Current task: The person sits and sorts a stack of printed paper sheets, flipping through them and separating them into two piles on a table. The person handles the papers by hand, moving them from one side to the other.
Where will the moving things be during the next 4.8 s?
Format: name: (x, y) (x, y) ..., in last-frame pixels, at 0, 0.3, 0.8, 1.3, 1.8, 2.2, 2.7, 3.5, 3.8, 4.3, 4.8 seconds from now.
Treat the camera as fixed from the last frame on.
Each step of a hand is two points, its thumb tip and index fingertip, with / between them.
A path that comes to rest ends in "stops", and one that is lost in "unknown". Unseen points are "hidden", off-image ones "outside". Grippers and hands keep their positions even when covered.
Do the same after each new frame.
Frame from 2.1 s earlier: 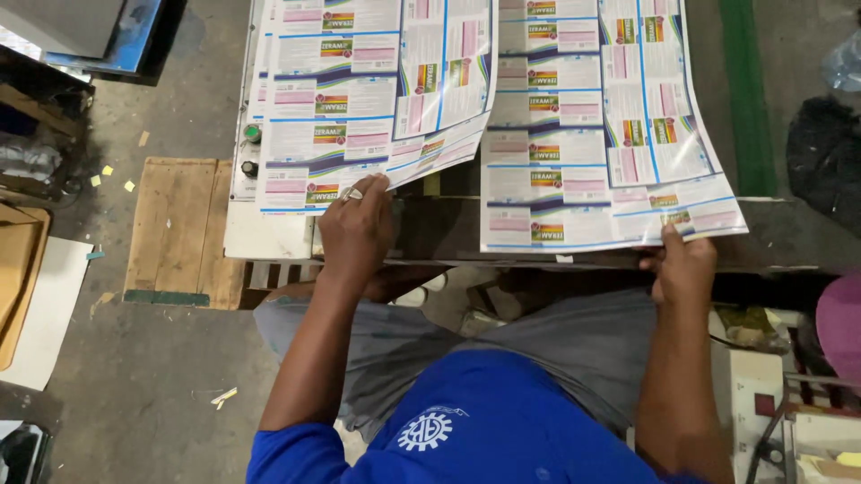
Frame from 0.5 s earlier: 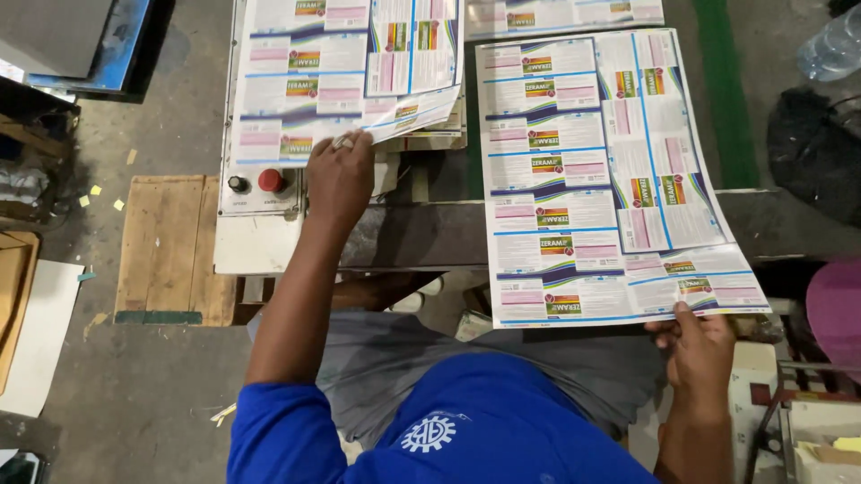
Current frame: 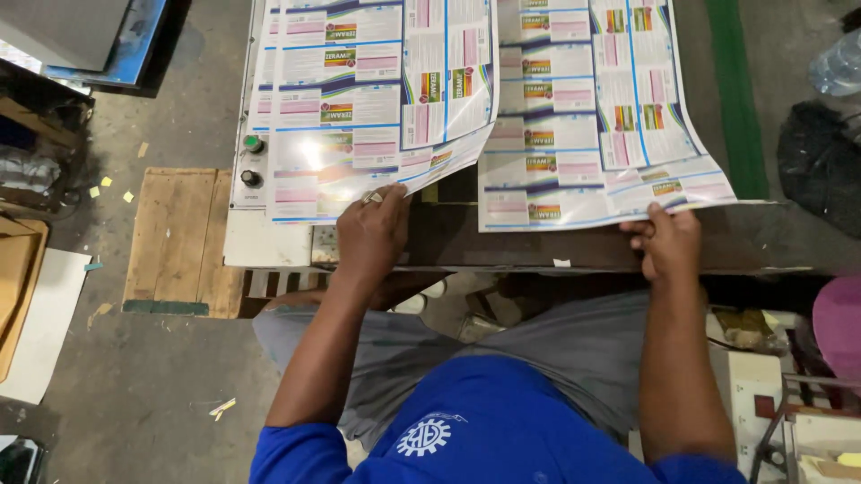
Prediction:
printed label sheet: (595, 101) (608, 57) (608, 57) (608, 57) hidden hidden hidden hidden hidden hidden hidden
printed label sheet: (379, 91) (397, 96) (487, 140) (585, 163) (592, 151) (598, 68) outside outside outside hidden hidden
printed label sheet: hidden hidden (295, 67) (295, 67) (375, 87) (380, 93) (396, 116) (571, 125) (595, 116) (580, 54) outside
printed label sheet: hidden hidden hidden hidden hidden hidden (267, 43) (267, 43) (360, 52) (373, 67) (447, 94)
left hand: (403, 200)/(402, 190) (415, 223)/(417, 202) (504, 256)/(500, 217) (394, 160)/(374, 119) (386, 190)/(388, 175) (394, 215)/(397, 201) (435, 251)/(438, 232) (416, 163)/(380, 116) (380, 175)/(381, 153) (393, 206)/(397, 183) (496, 241)/(505, 211)
right hand: (652, 203)/(647, 196) (640, 234)/(649, 216) (594, 253)/(592, 242) (686, 287)/(689, 276) (664, 271)/(665, 268) (658, 159)/(655, 151) (584, 206)/(583, 188) (651, 250)/(650, 241) (651, 244)/(647, 240) (637, 150)/(632, 144) (535, 240)/(526, 222)

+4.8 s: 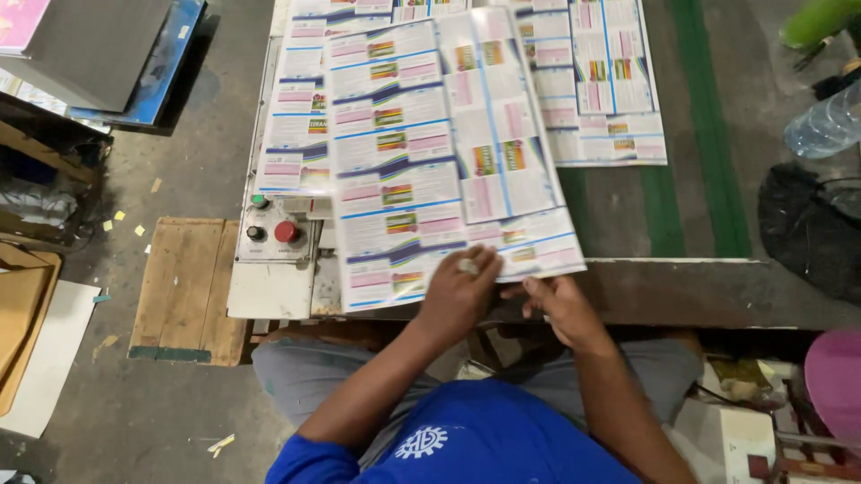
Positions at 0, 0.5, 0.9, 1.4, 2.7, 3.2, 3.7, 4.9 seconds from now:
printed label sheet: (441, 155) (565, 165) (578, 194) (568, 120) (555, 61) hidden hidden hidden
printed label sheet: (296, 105) (296, 105) (361, 118) (370, 133) (597, 213) (573, 146) (600, 101) (600, 101)
printed label sheet: hidden hidden hidden hidden (362, 125) (380, 145) (448, 172) (580, 188)
printed label sheet: hidden hidden hidden hidden hidden hidden (298, 115) (376, 134)
left hand: (489, 285)/(498, 257) (407, 192)/(369, 146) (371, 215)/(374, 197) (381, 245)/(386, 225) (364, 216)/(366, 204) (384, 250)/(387, 235) (501, 304)/(510, 276) (388, 229)/(388, 227)
right hand: (528, 283)/(520, 265) (651, 289)/(654, 278) (657, 309)/(659, 299) (642, 226)/(638, 219) (677, 330)/(675, 322) (626, 243)/(623, 236) (547, 294)/(539, 284) (656, 303)/(651, 295)

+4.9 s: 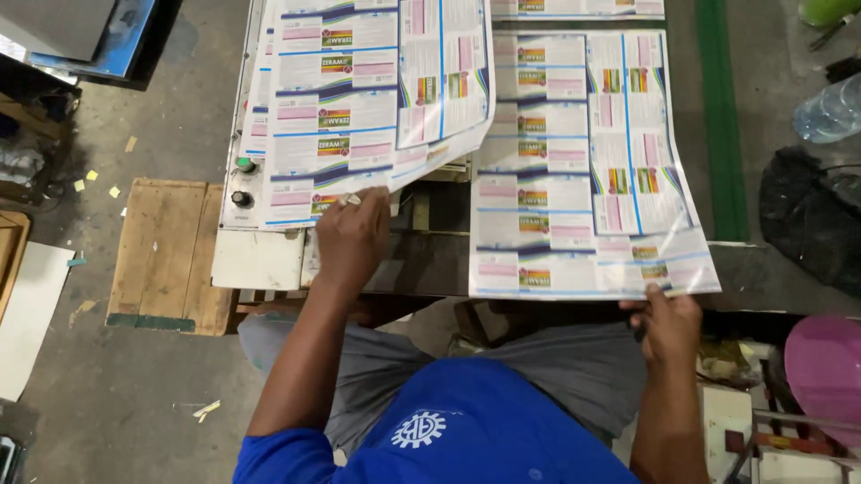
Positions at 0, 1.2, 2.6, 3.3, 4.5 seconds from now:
printed label sheet: (585, 164) (627, 50) hidden hidden hidden
printed label sheet: (377, 94) (531, 167) (592, 80) outside outside
printed label sheet: hidden (324, 77) (375, 108) (403, 114) (583, 101)
printed label sheet: hidden hidden hidden (260, 71) (371, 76)
left hand: (386, 198)/(386, 196) (411, 197)/(409, 175) (382, 238)/(379, 233) (455, 243)/(456, 228) (382, 192)/(388, 180)
right hand: (652, 285)/(648, 277) (625, 275)/(623, 270) (630, 189)/(625, 183) (540, 221)/(531, 212) (634, 191)/(629, 183)

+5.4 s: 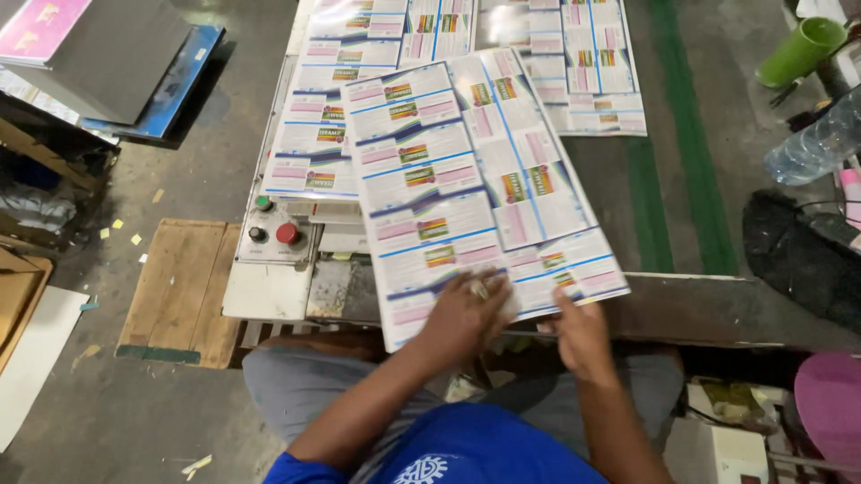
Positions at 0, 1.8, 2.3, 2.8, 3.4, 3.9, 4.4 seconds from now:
printed label sheet: (330, 87) (312, 198) (441, 267) (570, 262) (575, 130) (542, 11) (542, 11)
printed label sheet: hidden hidden hidden hidden (380, 113) (381, 52) (447, 112)
left hand: (506, 317)/(507, 287) (384, 195)/(378, 196) unknown
right hand: (555, 291)/(552, 277) (618, 273)/(614, 261) (566, 284)/(557, 289) (641, 279)/(644, 261) (612, 177)/(606, 174) (565, 144)/(564, 144) (532, 223)/(525, 222)

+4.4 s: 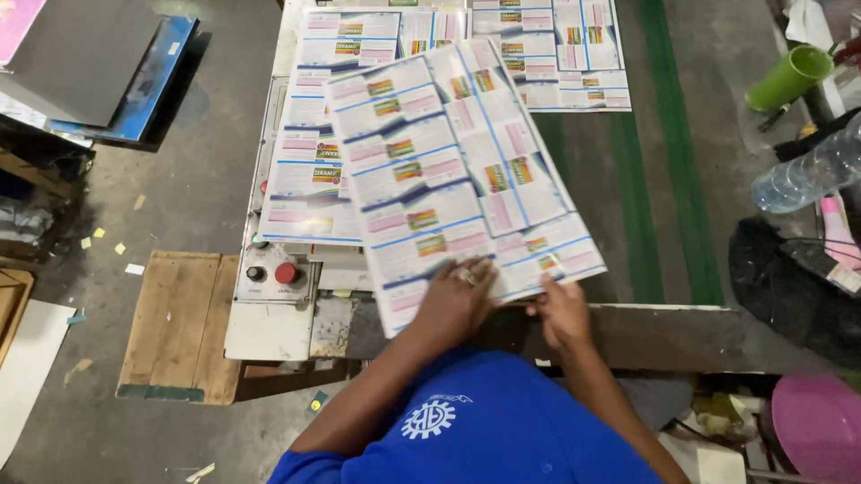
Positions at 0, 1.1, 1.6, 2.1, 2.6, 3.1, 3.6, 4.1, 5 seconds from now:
printed label sheet: (455, 177) (563, 112) (551, 50) (551, 50) hidden hidden hidden hidden hidden
printed label sheet: (312, 121) (383, 112) (387, 95) (505, 141) (583, 160) (570, 101) (590, 69) hidden hidden
printed label sheet: hidden hidden hidden (352, 114) (392, 110) (402, 104) (470, 115) (603, 133) (639, 45)
printed label sheet: hidden hidden hidden hidden hidden hidden (331, 112) (331, 112) (430, 96)
left hand: (490, 299)/(489, 267) (402, 232)/(404, 226) (401, 220)/(405, 201) (483, 255)/(479, 226) (416, 230)/(418, 211) (411, 225)/(416, 211) (518, 269)/(520, 245) (424, 238)/(411, 197) (435, 218)/(439, 203)
right hand: (540, 276)/(532, 271) (618, 197)/(618, 191) (562, 192)/(562, 183) (588, 259)/(585, 252) (645, 267)/(643, 262) (617, 184)/(616, 180) (529, 265)/(523, 252) (666, 288)/(662, 282) (607, 249)/(610, 238)

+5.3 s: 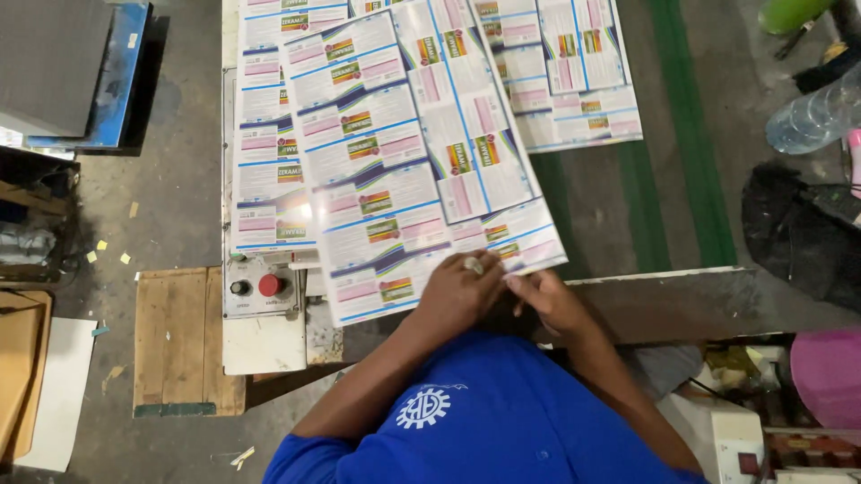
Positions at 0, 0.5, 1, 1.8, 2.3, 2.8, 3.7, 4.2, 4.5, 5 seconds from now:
printed label sheet: (414, 155) (552, 155) (552, 167) (562, 78) (562, 78) hidden hidden hidden hidden hidden
printed label sheet: (266, 141) (266, 141) (337, 137) (387, 141) (501, 163) (563, 183) (569, 103) hidden hidden hidden
printed label sheet: hidden hidden hidden (261, 164) (261, 164) (341, 143) (408, 160) (555, 159) (578, 180) (553, 153)
printed label sheet: hidden hidden hidden hidden hidden hidden (266, 148) (266, 148) (337, 137) (340, 139)
left hand: (500, 289)/(499, 268) (399, 250)/(380, 214) (369, 233)/(373, 223) (462, 259)/(467, 240) (413, 253)/(399, 219) (376, 239)/(375, 226) (486, 283)/(484, 264) (411, 258)/(392, 219) (380, 239)/(375, 220) (371, 233)/(370, 232)
right hand: (513, 281)/(501, 262) (643, 270)/(638, 263) (634, 277)/(630, 270) (525, 259)/(517, 241) (610, 271)/(605, 262) (660, 298)/(652, 292) (524, 278)/(516, 264) (642, 275)/(636, 267) (663, 297)/(656, 292) (627, 256)/(622, 251)

